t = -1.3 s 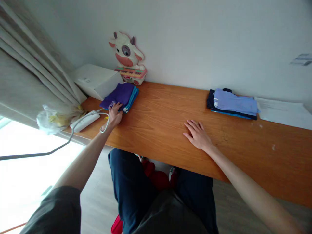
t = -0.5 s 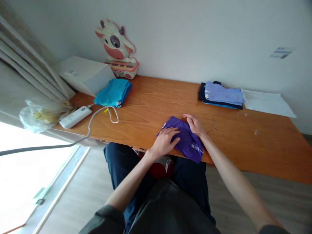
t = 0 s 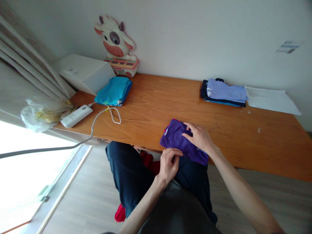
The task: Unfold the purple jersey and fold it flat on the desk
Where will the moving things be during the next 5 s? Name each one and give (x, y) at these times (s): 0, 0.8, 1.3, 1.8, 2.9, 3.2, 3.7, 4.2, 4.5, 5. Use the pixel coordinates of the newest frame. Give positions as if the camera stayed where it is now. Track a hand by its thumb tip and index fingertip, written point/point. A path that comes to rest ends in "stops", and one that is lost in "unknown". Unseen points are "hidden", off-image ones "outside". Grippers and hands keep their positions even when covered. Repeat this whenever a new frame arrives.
purple jersey: (183, 141) (183, 144) (209, 152) (220, 152) (192, 155) (190, 172) (190, 174) (193, 174) (197, 162) (201, 158)
left hand: (179, 155)/(185, 156) (186, 160)/(188, 157) (184, 158)/(191, 161) (189, 159)/(188, 162) (171, 158)/(172, 161) (174, 161)/(174, 158) (176, 163)/(177, 167) (183, 169)/(186, 170) (190, 173)/(191, 170) (183, 166)/(184, 165)
right hand: (183, 133)/(182, 125) (182, 132)/(183, 130) (229, 136)/(213, 142) (268, 127)/(257, 135) (191, 152)/(180, 146) (180, 160)/(169, 159) (180, 163)/(176, 164) (189, 161)/(190, 167) (200, 143)/(199, 146) (214, 136)/(213, 136)

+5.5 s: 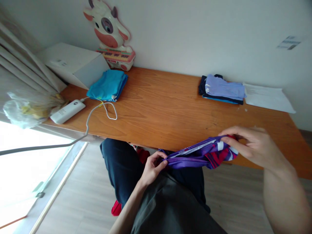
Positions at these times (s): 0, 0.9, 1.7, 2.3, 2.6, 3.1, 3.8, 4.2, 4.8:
purple jersey: (200, 156) (201, 162) (200, 163) (203, 172) (204, 174) (199, 172) (193, 165) (194, 162) (190, 163)
left hand: (167, 161)/(166, 159) (170, 166)/(171, 165) (170, 172)/(169, 173) (186, 185)/(181, 162) (174, 171)/(176, 167) (164, 163)/(163, 164) (157, 159)/(159, 162) (160, 160)/(161, 161) (156, 156)/(158, 160)
right hand: (223, 138)/(220, 138) (232, 147)/(230, 146) (225, 150)/(223, 148) (230, 168)/(230, 167) (231, 165)/(231, 163) (229, 159)/(228, 156) (221, 144)/(220, 142) (219, 139)/(218, 138) (215, 141)/(212, 140)

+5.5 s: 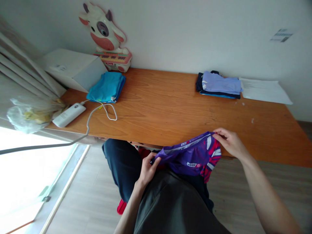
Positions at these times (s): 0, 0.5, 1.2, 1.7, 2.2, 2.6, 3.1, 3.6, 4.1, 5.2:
purple jersey: (188, 157) (186, 160) (184, 141) (187, 138) (192, 141) (196, 141) (200, 142) (197, 141) (194, 140) (196, 142)
left hand: (160, 157)/(160, 159) (157, 160)/(157, 163) (169, 113)/(168, 104) (148, 132)/(148, 123) (156, 121)/(159, 115) (153, 114)/(152, 113) (151, 107)/(148, 105) (151, 107)/(148, 108) (161, 118)/(159, 108) (165, 162)/(165, 162)
right hand: (212, 135)/(211, 135) (214, 148)/(212, 147) (207, 130)/(201, 121) (224, 130)/(227, 124) unknown

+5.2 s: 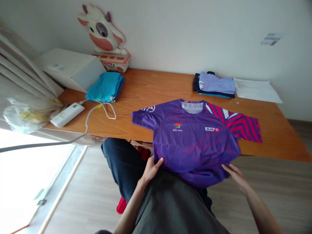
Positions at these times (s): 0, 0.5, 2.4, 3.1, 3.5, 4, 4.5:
purple jersey: (194, 138) (194, 140) (195, 139) (194, 140) (192, 137) (184, 136) (185, 135)
left hand: (164, 158)/(164, 158) (157, 156)/(154, 159) unknown
right hand: (223, 165)/(225, 164) (227, 168)/(234, 172) (162, 109)/(157, 106) (158, 113)/(153, 109) (155, 113)/(151, 105) (205, 120)/(206, 109) (240, 129)/(245, 121)

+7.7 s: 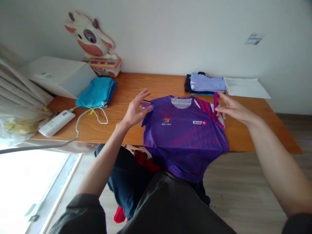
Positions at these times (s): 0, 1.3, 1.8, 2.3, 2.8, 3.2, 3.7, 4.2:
left hand: (149, 107)/(148, 95) (165, 111)/(160, 102) (162, 104)/(163, 99) (163, 112)/(162, 104) (147, 125)/(145, 118) (146, 125)/(146, 122) (142, 125)/(142, 124) (146, 124)/(149, 121)
right hand: (217, 109)/(220, 93) (201, 114)/(204, 106) (201, 114)/(205, 106) (201, 114)/(204, 106) (182, 116)/(179, 108) (166, 121)/(161, 117) (167, 122)/(162, 121) (166, 123)/(163, 123)

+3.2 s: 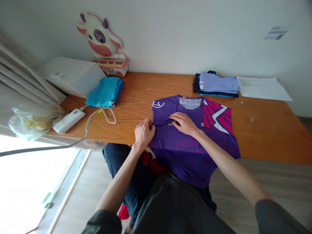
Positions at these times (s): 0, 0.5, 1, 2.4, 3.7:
left hand: (152, 125)/(153, 123) (148, 126)/(149, 125) (152, 125)/(155, 122) (171, 114)/(169, 105) (169, 112)/(163, 103)
right hand: (173, 123)/(168, 118) (174, 124)/(169, 122) (173, 124)/(170, 124) (182, 117)/(176, 117) (212, 115)/(216, 105)

